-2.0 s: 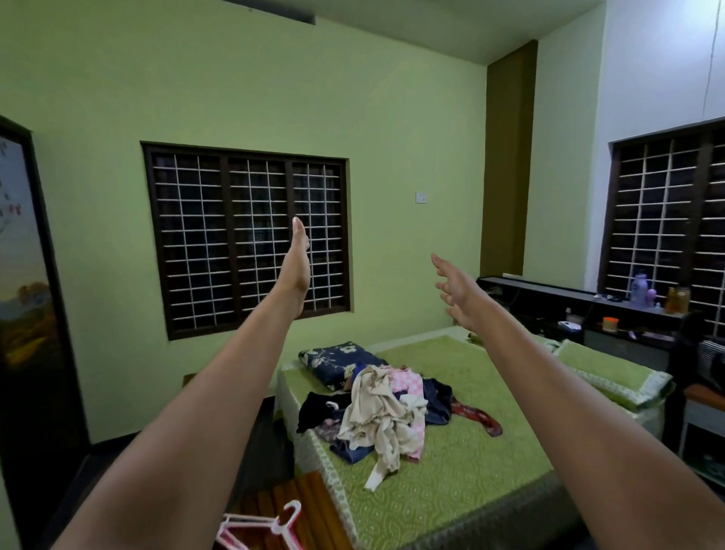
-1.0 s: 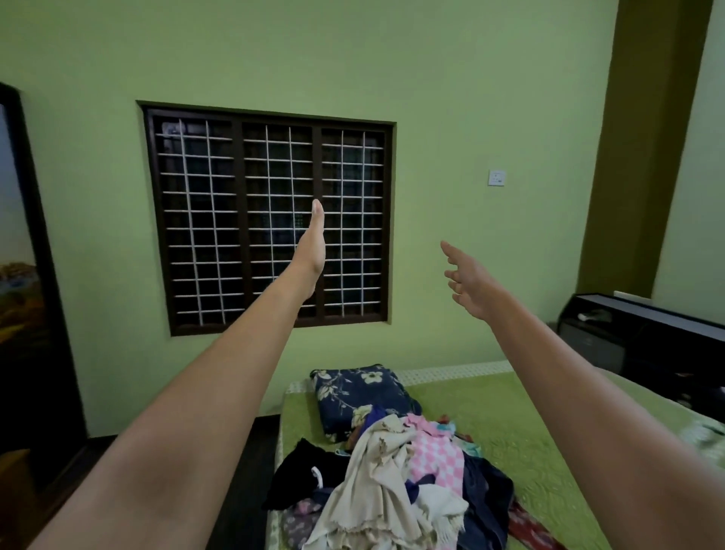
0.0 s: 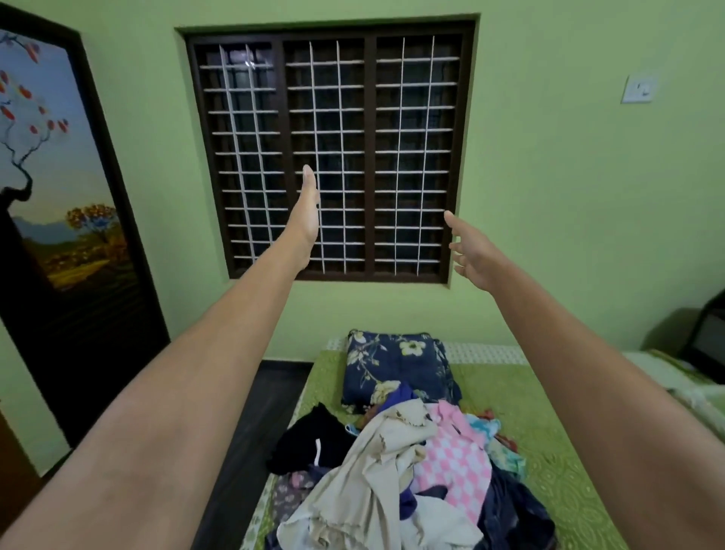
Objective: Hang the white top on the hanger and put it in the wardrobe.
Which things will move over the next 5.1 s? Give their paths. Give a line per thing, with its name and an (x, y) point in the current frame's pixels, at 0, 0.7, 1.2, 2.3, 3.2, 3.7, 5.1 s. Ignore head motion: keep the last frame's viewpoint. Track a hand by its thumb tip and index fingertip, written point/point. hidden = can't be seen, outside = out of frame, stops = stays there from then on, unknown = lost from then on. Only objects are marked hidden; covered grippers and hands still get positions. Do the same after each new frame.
white V-neck top: (368, 476) (381, 472) (385, 481) (348, 411) (373, 422) outside outside
left hand: (310, 173)/(316, 189) (375, 425)/(363, 419) (385, 429)/(387, 433) (346, 286)/(341, 290) (324, 343)/(329, 349) (298, 493)/(284, 494) outside
right hand: (442, 219)/(450, 232) (411, 433)/(414, 439) (413, 448)/(421, 441) (363, 326)/(355, 335) (429, 357)/(439, 355) (439, 504)/(432, 501) (229, 525)/(237, 529)

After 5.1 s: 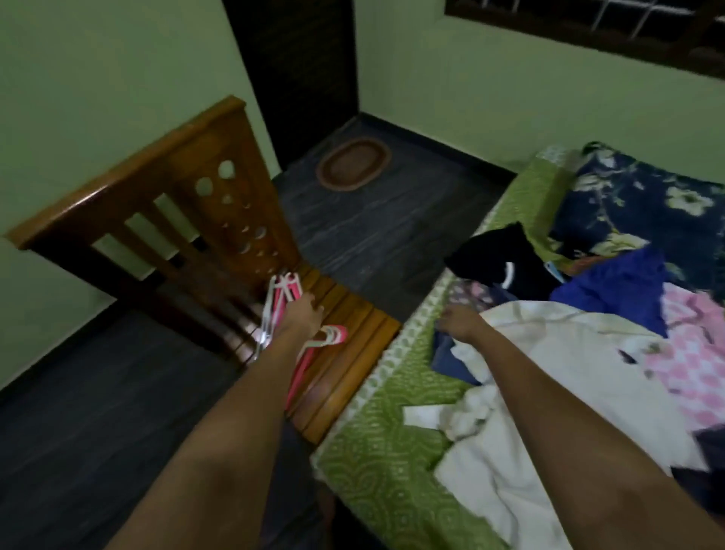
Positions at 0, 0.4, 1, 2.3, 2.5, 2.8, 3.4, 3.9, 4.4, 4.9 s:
white V-neck top: (578, 408) (578, 408) (578, 408) (578, 408) (554, 439) (566, 444) (604, 458) (714, 446) outside outside
white plastic hanger: hidden (270, 336) (279, 339) (678, 428) (676, 432) (686, 412) outside outside outside outside
right hand: (440, 322)/(444, 326) (324, 329)/(331, 331) (324, 335)/(333, 333) (705, 437)/(689, 442) (707, 436)/(696, 449) (699, 395)/(686, 413) outside outside outside outside

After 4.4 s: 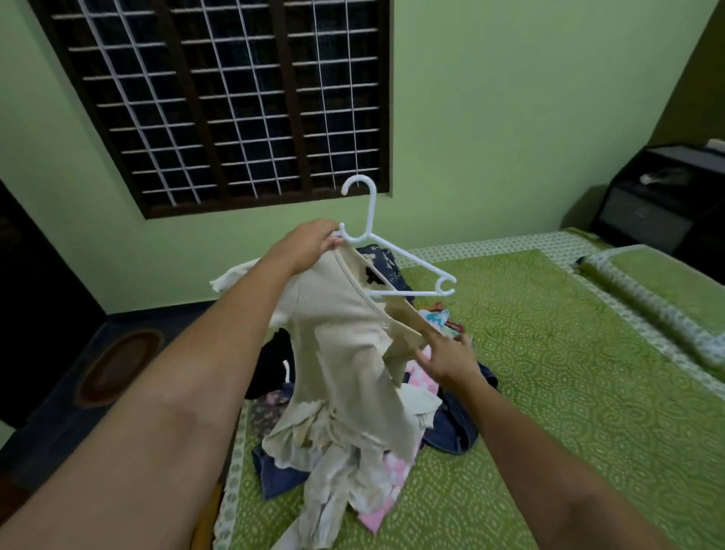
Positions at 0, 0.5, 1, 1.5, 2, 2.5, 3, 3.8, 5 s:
white V-neck top: (351, 346) (379, 357) (488, 375) outside outside hidden hidden hidden hidden
white plastic hanger: (368, 259) (376, 274) (536, 294) outside hidden hidden hidden hidden hidden
left hand: (342, 238)/(339, 244) (356, 261)/(355, 264) (485, 255)/(486, 262) outside unknown
right hand: (413, 342)/(419, 332) (449, 309)/(450, 301) (619, 325)/(632, 332) outside unknown

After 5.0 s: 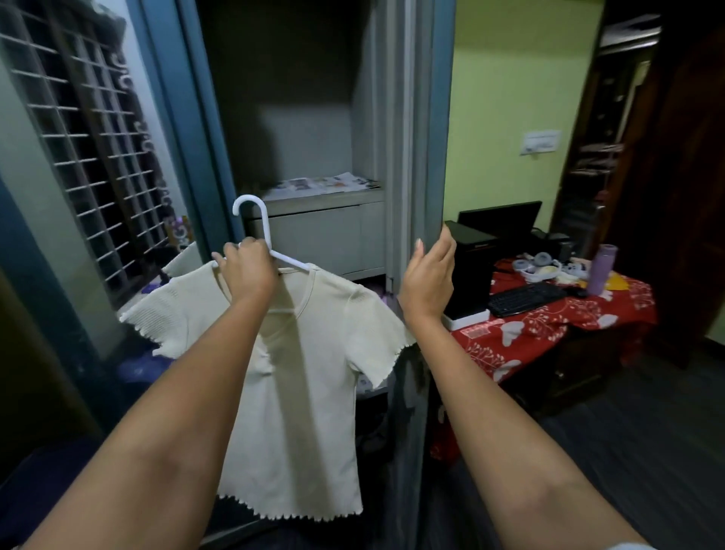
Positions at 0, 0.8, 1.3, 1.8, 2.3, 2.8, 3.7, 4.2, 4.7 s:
white V-neck top: (292, 386) (367, 310) (355, 282) (333, 261) (211, 321) (149, 376) (319, 180) (338, 113) (336, 87)
white plastic hanger: (274, 261) (348, 211) (334, 196) (291, 190) (143, 210) (72, 219) (305, 13) outside outside
teal wardrobe door with handle: (425, 249) (465, 181) stops
mirrored wardrobe door: (102, 227) (102, 227) (97, 201) (91, 218) outside outside outside stops
left hand: (255, 258)/(257, 257) (339, 208)/(334, 206) (264, 213)/(256, 195) (243, 224)/(226, 235) outside outside (225, 103)/(197, 48) (241, 32)/outside (240, 28)/outside
right hand: (421, 240)/(444, 227) (366, 211)/(379, 218) (358, 193)/(374, 202) (310, 184)/(327, 189) (172, 198)/(197, 203) (114, 205)/(148, 213) outside/(365, 11) outside outside

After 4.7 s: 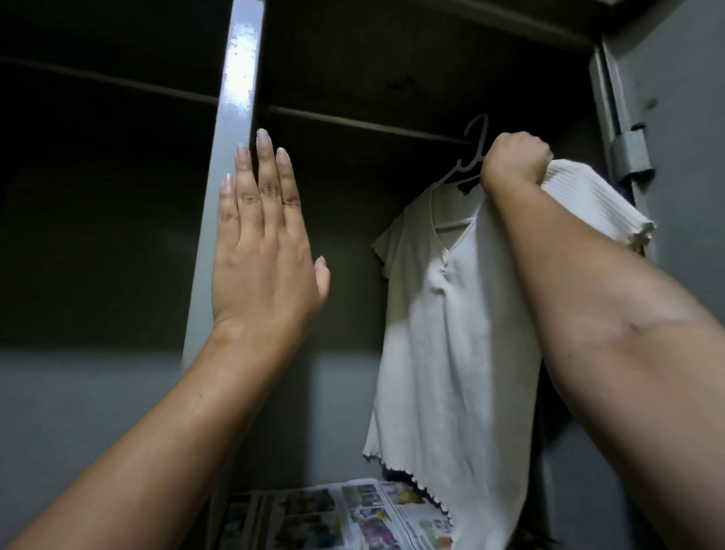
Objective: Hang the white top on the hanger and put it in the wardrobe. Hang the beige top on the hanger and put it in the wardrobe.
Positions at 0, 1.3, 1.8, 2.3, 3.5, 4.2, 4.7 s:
white V-neck top: (459, 340) (647, 406) (647, 406) (647, 406) hidden hidden hidden
white plastic hanger: (467, 172) (513, 167) (513, 167) hidden hidden hidden hidden
left hand: (325, 244)/(274, 145) outside/(219, 423) unknown
right hand: (516, 156)/(515, 154) (520, 548)/outside unknown

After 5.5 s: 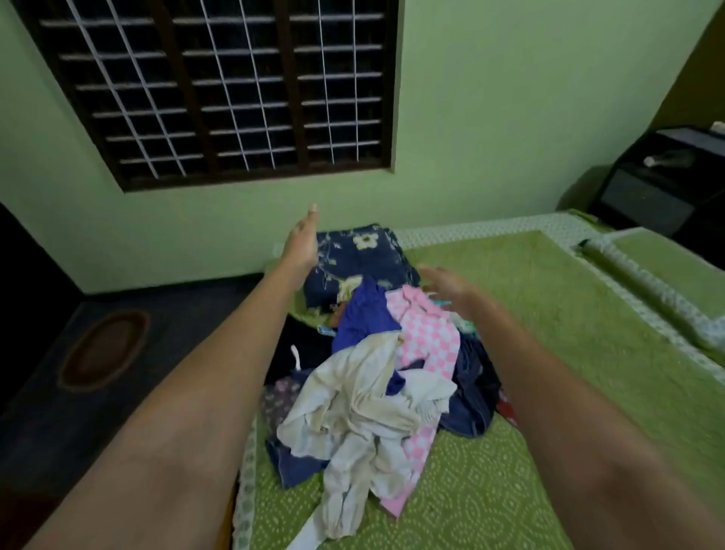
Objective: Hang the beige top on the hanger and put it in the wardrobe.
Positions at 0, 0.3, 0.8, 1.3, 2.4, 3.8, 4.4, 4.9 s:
beige top: (349, 414) (349, 414) (358, 407) (346, 374) (339, 300) (361, 467) outside outside
left hand: (316, 204)/(311, 216) (335, 338)/(336, 352) (352, 377)/(351, 382) (326, 290)/(325, 290) (300, 207)/(295, 173) (283, 443)/(281, 425) (499, 549)/outside outside
right hand: (417, 269)/(420, 278) (389, 376)/(389, 379) (380, 364)/(393, 364) (350, 337)/(373, 294) (306, 180)/(315, 166) (477, 404)/(465, 388) (505, 500)/outside (600, 548)/outside

